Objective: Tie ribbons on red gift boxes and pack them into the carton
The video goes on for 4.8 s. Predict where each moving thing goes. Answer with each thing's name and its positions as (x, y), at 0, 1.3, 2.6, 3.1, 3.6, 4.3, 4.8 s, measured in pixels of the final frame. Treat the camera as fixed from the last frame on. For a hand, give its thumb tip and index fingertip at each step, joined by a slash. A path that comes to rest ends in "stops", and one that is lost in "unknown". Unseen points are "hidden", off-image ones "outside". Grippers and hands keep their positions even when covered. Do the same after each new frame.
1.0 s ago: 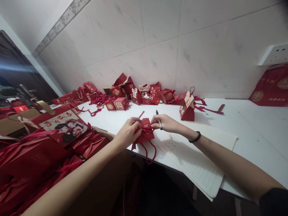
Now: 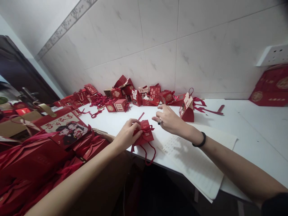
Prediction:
black and clear pen: (160, 112) (155, 131) (145, 152) (153, 130) (155, 133) (141, 153) (156, 130)
right hand: (154, 117)/(156, 118) (156, 139)/(157, 146) (145, 150)/(146, 156) (152, 134)/(155, 136) (155, 136)/(160, 140) (141, 155)/(135, 157) (152, 133)/(157, 138)

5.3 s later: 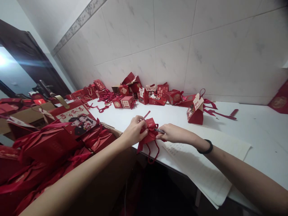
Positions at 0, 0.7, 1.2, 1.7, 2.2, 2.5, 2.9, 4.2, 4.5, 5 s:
red gift box with ribbon bow and cord handle: (149, 131) (151, 132) (149, 130) (151, 132) (151, 132) (154, 136) stops
black and clear pen: (160, 131) (147, 157) (155, 132) (173, 126) (170, 129) (174, 126) (174, 125) (169, 142) (169, 141) (166, 143)
right hand: (157, 135)/(165, 139) (145, 157)/(138, 154) (148, 136)/(147, 139) (156, 125)/(158, 125) (153, 123)/(163, 128) (155, 123)/(166, 125) (160, 120)/(160, 120) (148, 147)/(147, 153) (148, 148)/(147, 154) (146, 155)/(146, 160)

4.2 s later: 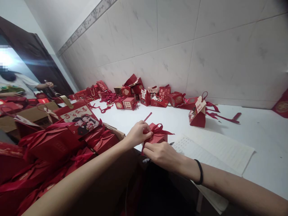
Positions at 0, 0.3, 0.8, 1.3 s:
red gift box with ribbon bow and cord handle: (157, 136) (157, 136) (157, 138) (156, 142)
black and clear pen: (171, 144) (171, 144) (168, 145) (166, 123)
right hand: (150, 149)/(149, 155) (150, 150)/(149, 156) (148, 158)/(148, 163) (156, 122)/(168, 133)

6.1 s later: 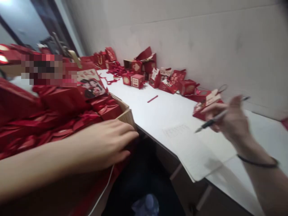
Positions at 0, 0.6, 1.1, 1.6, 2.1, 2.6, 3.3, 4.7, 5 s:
red gift box with ribbon bow and cream label: (138, 81) (138, 81) (138, 81) (138, 81) (138, 81) (138, 81) (138, 81) hidden (158, 115)
black and clear pen: (221, 115) (196, 125) (204, 127) (202, 127) (202, 127) (206, 127) (196, 132) (194, 132) (193, 131)
left hand: (128, 151)/(137, 139) (158, 162)/(179, 153) (153, 163)/(178, 153) (151, 166)/(178, 153) (151, 166)/(179, 153) (161, 152)/(176, 138) (140, 87)/(138, 84) unknown
right hand: (232, 96)/(201, 112) (188, 119)/(185, 121) (185, 124)/(191, 132) (185, 125)/(191, 132) (186, 125)/(192, 132) (187, 120)/(191, 130) (185, 120)/(180, 130) (185, 122)/(184, 129) (183, 119)/(185, 120)

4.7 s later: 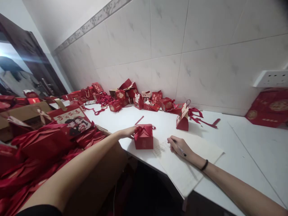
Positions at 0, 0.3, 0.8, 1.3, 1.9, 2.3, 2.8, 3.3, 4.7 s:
black and clear pen: (178, 147) (176, 146) (155, 134) (162, 130) (161, 138) (159, 142) (159, 141) (160, 144) (161, 138)
right hand: (168, 139)/(170, 146) (165, 137)/(168, 137) (147, 127)/(148, 128) (150, 128)/(155, 132) (151, 131)/(155, 136) (154, 133)/(157, 136) (153, 133)/(156, 136) (153, 136)/(156, 139) (152, 127)/(156, 127)

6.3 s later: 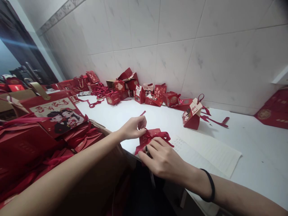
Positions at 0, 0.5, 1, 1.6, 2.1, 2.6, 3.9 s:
red gift box with ribbon bow and cream label: (152, 139) (154, 139) (156, 137) (156, 141) (154, 146) stops
black and clear pen: (150, 167) (149, 164) (150, 162) (149, 169) (172, 135) (171, 134) (175, 118)
left hand: (143, 130)/(143, 129) (147, 132)/(146, 132) (153, 137)/(149, 138) stops
right hand: (145, 152)/(142, 152) (148, 152)/(146, 158) (146, 150)/(146, 155) (143, 164)/(140, 169) (161, 129)/(167, 131) (160, 128)/(159, 127) (159, 124)/(160, 119)

